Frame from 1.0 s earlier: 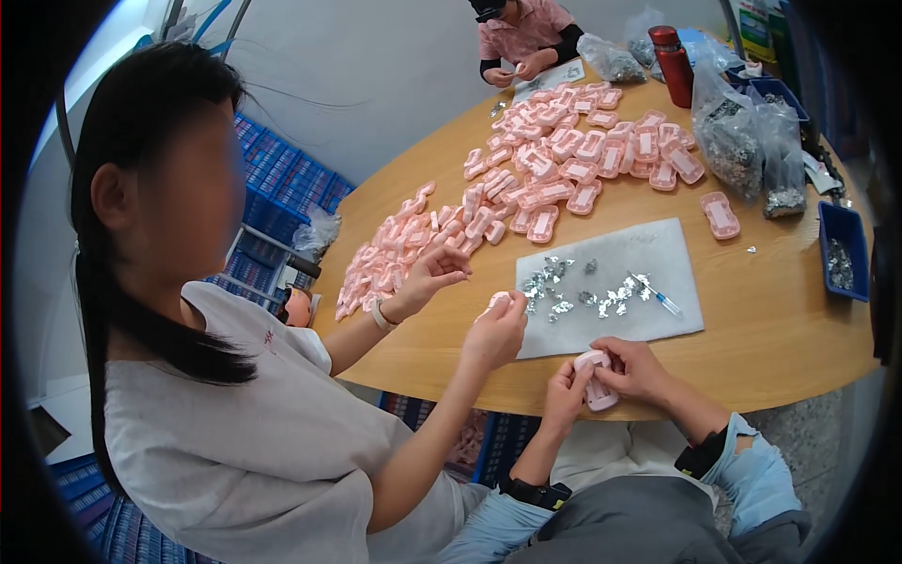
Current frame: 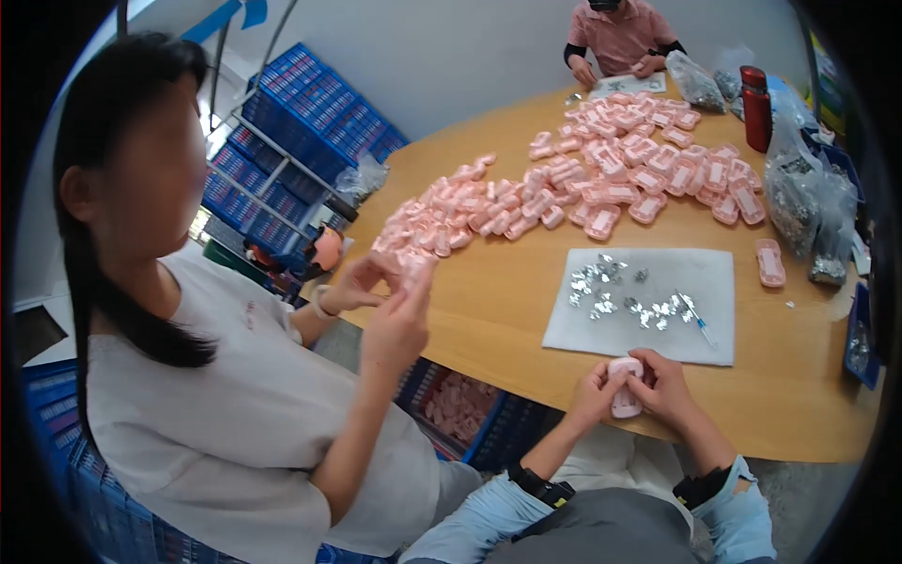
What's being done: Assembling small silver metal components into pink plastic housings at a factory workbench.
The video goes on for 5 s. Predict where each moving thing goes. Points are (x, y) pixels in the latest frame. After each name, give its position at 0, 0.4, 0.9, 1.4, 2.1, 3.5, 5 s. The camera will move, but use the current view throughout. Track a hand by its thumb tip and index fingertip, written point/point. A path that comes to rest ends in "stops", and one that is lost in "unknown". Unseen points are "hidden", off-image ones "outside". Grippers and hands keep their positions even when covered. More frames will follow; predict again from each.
pink plastic housing: (624, 386) (613, 379) (504, 408) (512, 437) hidden hidden hidden
pink plastic housing: hidden hidden hidden hidden (476, 314) (533, 321) (630, 366)
left hand: (624, 371)/(628, 366) (605, 360)/(613, 358) (481, 397)/(493, 388) (501, 434)/(505, 427) (485, 415)/(492, 417) (538, 324)/(518, 315) (619, 352)/(639, 346)
right hand: (631, 380)/(633, 357) (633, 373)/(640, 345) (644, 369)/(645, 358) (641, 369)/(644, 362) (640, 372)/(642, 363) (636, 371)/(639, 364) (646, 354)/(653, 330)

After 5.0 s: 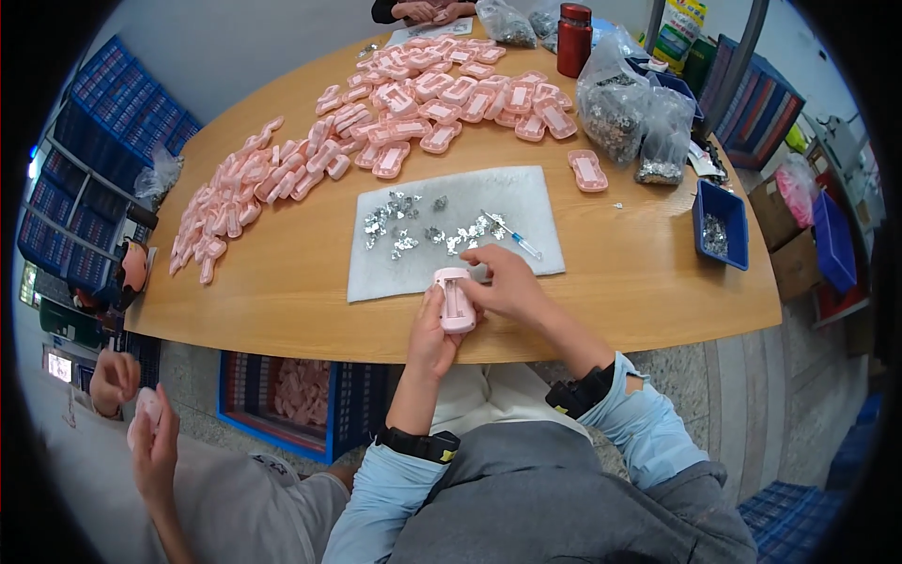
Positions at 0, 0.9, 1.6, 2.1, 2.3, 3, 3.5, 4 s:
pink plastic housing: (454, 300) (530, 278) (541, 284) (515, 297) (505, 308) (484, 319) (479, 326) (472, 332)
left hand: (434, 287)/(455, 277) (505, 316)/(480, 268) (512, 302)/(499, 270) (481, 296)/(497, 288) (477, 300)/(494, 294) (469, 303)/(485, 303) (470, 309)/(477, 310) (466, 308)/(483, 311)
right hand: (465, 283)/(467, 256) (518, 258)/(498, 248) (527, 266)/(497, 256) (507, 275)/(492, 262) (498, 287)/(486, 272) (489, 306)/(482, 289) (486, 313)/(478, 296) (479, 319)/(469, 302)

